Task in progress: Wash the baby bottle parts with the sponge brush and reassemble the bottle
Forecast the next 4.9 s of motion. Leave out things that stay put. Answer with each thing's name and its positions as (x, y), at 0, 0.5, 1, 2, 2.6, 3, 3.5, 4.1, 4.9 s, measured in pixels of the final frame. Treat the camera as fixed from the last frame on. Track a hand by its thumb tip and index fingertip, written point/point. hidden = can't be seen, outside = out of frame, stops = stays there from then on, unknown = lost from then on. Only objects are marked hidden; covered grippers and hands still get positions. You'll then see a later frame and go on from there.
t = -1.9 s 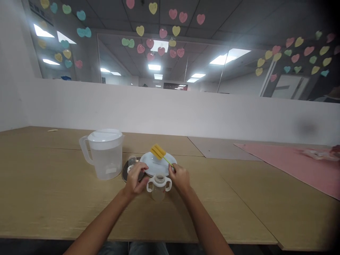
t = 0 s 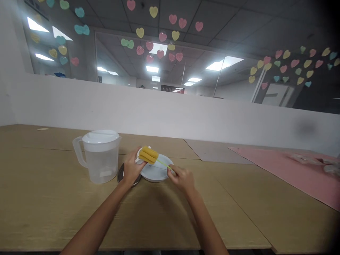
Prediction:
clear baby bottle with white handles: (140, 156) (146, 160) (148, 160) (152, 153) (160, 191) (155, 189) stops
yellow sponge brush: (150, 157) (153, 160) (150, 157) (184, 154) (169, 158) (173, 179) stops
thin wire straw brush: hidden hidden hidden hidden (159, 168) (162, 167) (162, 169) (163, 169) (167, 170)
clear nipple with weighted straw: hidden hidden hidden hidden (131, 176) hidden hidden hidden (135, 155)
left hand: (146, 158)/(141, 146) (149, 160)/(149, 151) (152, 159)/(149, 151) (156, 155)/(159, 147) (166, 200)/(158, 168) (152, 172)/(149, 161) (134, 167)/(134, 167) (136, 169)/(136, 170) (131, 158)/(132, 159)
right hand: (170, 168)/(169, 168) (158, 163)/(164, 175) (153, 149)/(152, 154) (196, 157)/(195, 158) (174, 176)/(176, 179) (172, 164)/(175, 166) (173, 168)/(173, 166) (175, 160)/(173, 161) (182, 158)/(178, 163)

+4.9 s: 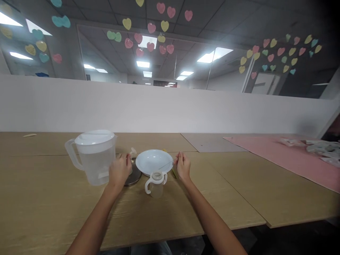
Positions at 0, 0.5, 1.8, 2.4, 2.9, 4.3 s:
thin wire straw brush: (167, 165) (166, 163) (160, 172) (158, 171) (155, 170) (151, 168)
clear nipple with weighted straw: (133, 153) (145, 163) (147, 165) (149, 166) stops
left hand: (129, 156)/(130, 158) (145, 163)/(147, 164) (147, 166)/(149, 165) (147, 166)/(151, 165) (148, 166)/(152, 164) (149, 166)/(154, 164)
right hand: (181, 151)/(177, 157) (175, 157)/(172, 164) (175, 185)/(169, 187) (169, 180)/(165, 181) (165, 180)/(159, 178) (153, 172)/(151, 170)

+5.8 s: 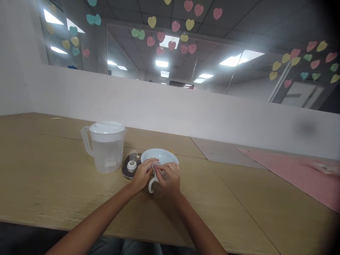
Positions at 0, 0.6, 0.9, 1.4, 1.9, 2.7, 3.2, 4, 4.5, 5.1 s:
thin wire straw brush: (156, 167) (158, 169) (159, 169) (160, 170) (164, 168) (169, 166) (167, 163) (167, 162) (164, 164) (165, 165)
clear nipple with weighted straw: (156, 166) (157, 166) (157, 166) (157, 166) (151, 167) (157, 166) (156, 142) (170, 174) (164, 177) (164, 177)
left hand: (155, 166)/(160, 162) (155, 166)/(159, 164) (156, 166)/(160, 164) (155, 166)/(160, 165) (152, 165)/(156, 164) (159, 166)/(158, 167) (160, 145)/(160, 145) (167, 176)/(172, 176) (142, 162)/(147, 161) (134, 161)/(138, 159)
right hand: (157, 167)/(156, 169) (162, 170)/(160, 170) (164, 173)/(160, 171) (164, 178)/(159, 177) (201, 170)/(203, 172) (179, 160)/(178, 162) (176, 161)/(175, 163) stops

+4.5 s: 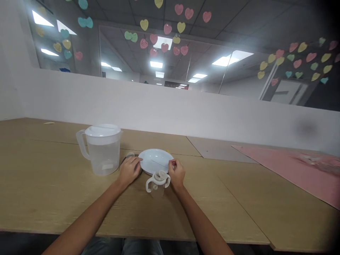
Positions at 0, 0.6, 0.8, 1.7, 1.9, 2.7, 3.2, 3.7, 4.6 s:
clear baby bottle with white handles: (158, 186) (158, 186) (158, 186) (158, 186) (158, 186) (158, 186) (158, 182) stops
white screw collar with spout: (131, 165) (132, 163) (141, 152) (168, 158) (167, 158) (169, 159) (168, 166) (161, 171) (160, 173)
left hand: (140, 163)/(144, 161) (132, 162)/(136, 160) (139, 158)/(143, 155) (163, 156)/(160, 154) (162, 157)/(158, 156) (159, 158)/(157, 154) (162, 188)/(163, 173) (160, 183)/(159, 164) (160, 184)/(158, 165)
right hand: (172, 161)/(171, 163) (171, 160)/(170, 162) (173, 158)/(171, 160) (165, 164)/(167, 153) (163, 163)/(167, 153) (166, 162)/(170, 154) (168, 169)/(169, 161) (161, 173)/(164, 167) (168, 169)/(167, 174)

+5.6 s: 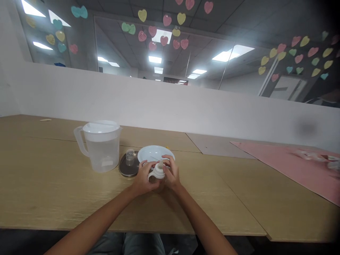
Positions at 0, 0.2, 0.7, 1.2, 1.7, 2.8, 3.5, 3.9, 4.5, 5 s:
clear dome bottle cap: (130, 157) (130, 157) (130, 157) (130, 157) (130, 157) (134, 147) (164, 163) (161, 165) stops
left hand: (159, 180)/(159, 166) (159, 179)/(158, 165) (156, 180)/(158, 161) (157, 180)/(157, 161) (159, 180)/(155, 158) (136, 152)/(131, 144) (160, 171)/(160, 155) (158, 169)/(158, 159) stops
right hand: (164, 165)/(164, 156) (163, 169)/(162, 158) (160, 171)/(162, 155) (158, 171)/(155, 159) (155, 174)/(155, 159) (156, 172)/(159, 153) (157, 170)/(164, 157) (158, 171)/(161, 159) (158, 170)/(159, 162) (158, 171)/(159, 164)

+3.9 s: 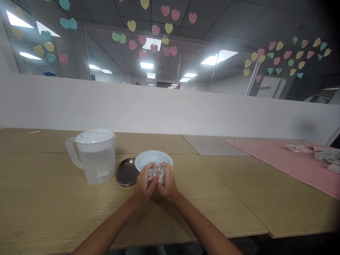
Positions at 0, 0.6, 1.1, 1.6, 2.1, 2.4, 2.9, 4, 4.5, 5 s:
clear dome bottle cap: (159, 170) (158, 171) (158, 171) (157, 170) (156, 170) (156, 170) (157, 170) (157, 169) (174, 157) (168, 163)
left hand: (156, 175)/(155, 164) (155, 175)/(155, 166) (155, 176)/(154, 167) (153, 176)/(154, 166) (150, 176)/(151, 165) (154, 185)/(152, 164) (155, 185)/(151, 164) (156, 184)/(153, 165) (159, 184)/(155, 167) (159, 185)/(155, 169)
right hand: (156, 177)/(159, 164) (156, 176)/(157, 168) (156, 177)/(157, 169) (155, 177)/(157, 169) (153, 176)/(155, 168) (152, 177)/(155, 166) (153, 172)/(156, 167) (151, 175)/(155, 159) (168, 160)/(176, 151) (166, 164)/(166, 154)

